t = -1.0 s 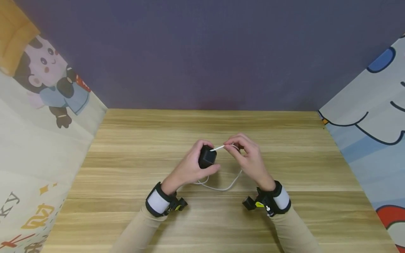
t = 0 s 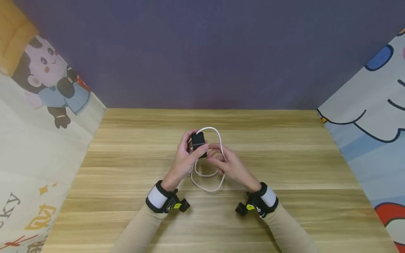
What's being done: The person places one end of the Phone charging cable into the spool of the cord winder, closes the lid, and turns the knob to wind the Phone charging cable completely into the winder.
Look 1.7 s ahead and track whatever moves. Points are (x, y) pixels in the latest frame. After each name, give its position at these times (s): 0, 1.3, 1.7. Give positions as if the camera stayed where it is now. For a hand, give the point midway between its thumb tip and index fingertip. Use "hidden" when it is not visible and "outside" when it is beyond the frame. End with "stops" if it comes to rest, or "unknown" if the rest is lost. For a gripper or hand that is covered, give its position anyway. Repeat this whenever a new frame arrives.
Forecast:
black hexagonal cord winder: (199, 144) (188, 136) hidden
left hand: (205, 139) (192, 132) unknown
right hand: (209, 154) (227, 158) unknown

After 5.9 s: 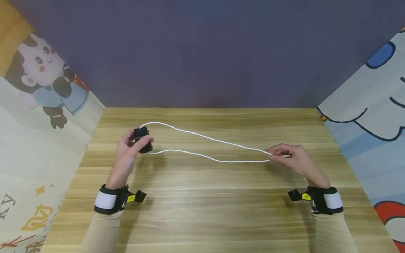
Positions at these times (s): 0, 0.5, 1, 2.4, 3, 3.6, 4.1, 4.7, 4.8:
black hexagonal cord winder: (143, 139) (144, 139) (145, 139) (147, 141) (159, 141) (180, 143) (196, 153) (207, 164) (209, 166)
white phone charging cable: (206, 157) (208, 158) (209, 158) (213, 151) (216, 160) (219, 160) (223, 160) (227, 159) (228, 159)
left hand: (146, 134) (147, 133) (148, 133) (152, 135) (162, 132) (187, 137) (204, 149) (215, 163) (216, 165)
right hand: (273, 157) (278, 151) (280, 145) (294, 142) (283, 147) (266, 150) (263, 145) (258, 140) (258, 139)

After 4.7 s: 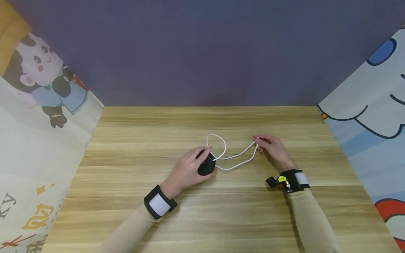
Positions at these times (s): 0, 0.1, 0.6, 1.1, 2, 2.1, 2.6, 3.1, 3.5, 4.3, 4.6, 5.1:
black hexagonal cord winder: (206, 163) (208, 165) (210, 170) (210, 170) (211, 171) (211, 170) (214, 169) (215, 169) (216, 166) (212, 151) (212, 151) (216, 152)
white phone charging cable: (227, 158) (228, 157) (231, 152) (231, 149) (231, 151) (231, 152) (230, 152) (229, 152) (226, 152) (233, 142) (225, 134) (231, 138)
left hand: (214, 162) (216, 164) (219, 170) (219, 173) (218, 173) (218, 173) (220, 171) (223, 173) (222, 171) (216, 148) stops
right hand: (258, 138) (258, 137) (262, 130) (262, 129) (260, 130) (260, 130) (255, 135) (241, 141) (233, 147) (245, 147) (227, 153) (219, 153)

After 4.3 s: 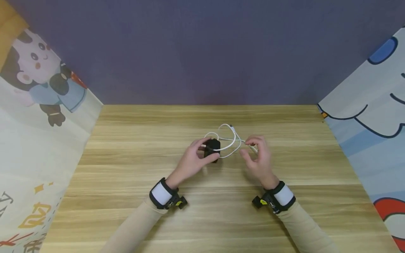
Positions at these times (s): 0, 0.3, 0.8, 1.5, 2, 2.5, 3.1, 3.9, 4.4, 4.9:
black hexagonal cord winder: (212, 150) (212, 150) (215, 151) (214, 156) (212, 158) (212, 160) (213, 160) (214, 160) (214, 154) (217, 147)
white phone charging cable: (233, 141) (225, 133) (231, 138) (224, 137) (223, 140) (225, 140) (225, 140) (224, 139) (221, 138) (229, 165)
left hand: (216, 147) (215, 144) (214, 145) (196, 144) (199, 145) (216, 159) (217, 160) (214, 161) (213, 155) (216, 148)
right hand: (245, 147) (227, 152) (219, 152) (215, 157) (212, 159) (213, 160) (215, 161) (216, 161) (217, 156) (221, 148)

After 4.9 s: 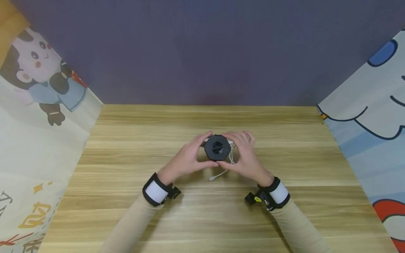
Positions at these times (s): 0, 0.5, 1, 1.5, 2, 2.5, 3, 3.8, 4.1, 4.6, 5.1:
white phone charging cable: (229, 166) (229, 170) (230, 170) (229, 166) (228, 166) (229, 166) (229, 167) (221, 171) (221, 171) (222, 172) (225, 173)
left hand: (216, 149) (219, 147) (221, 146) stops

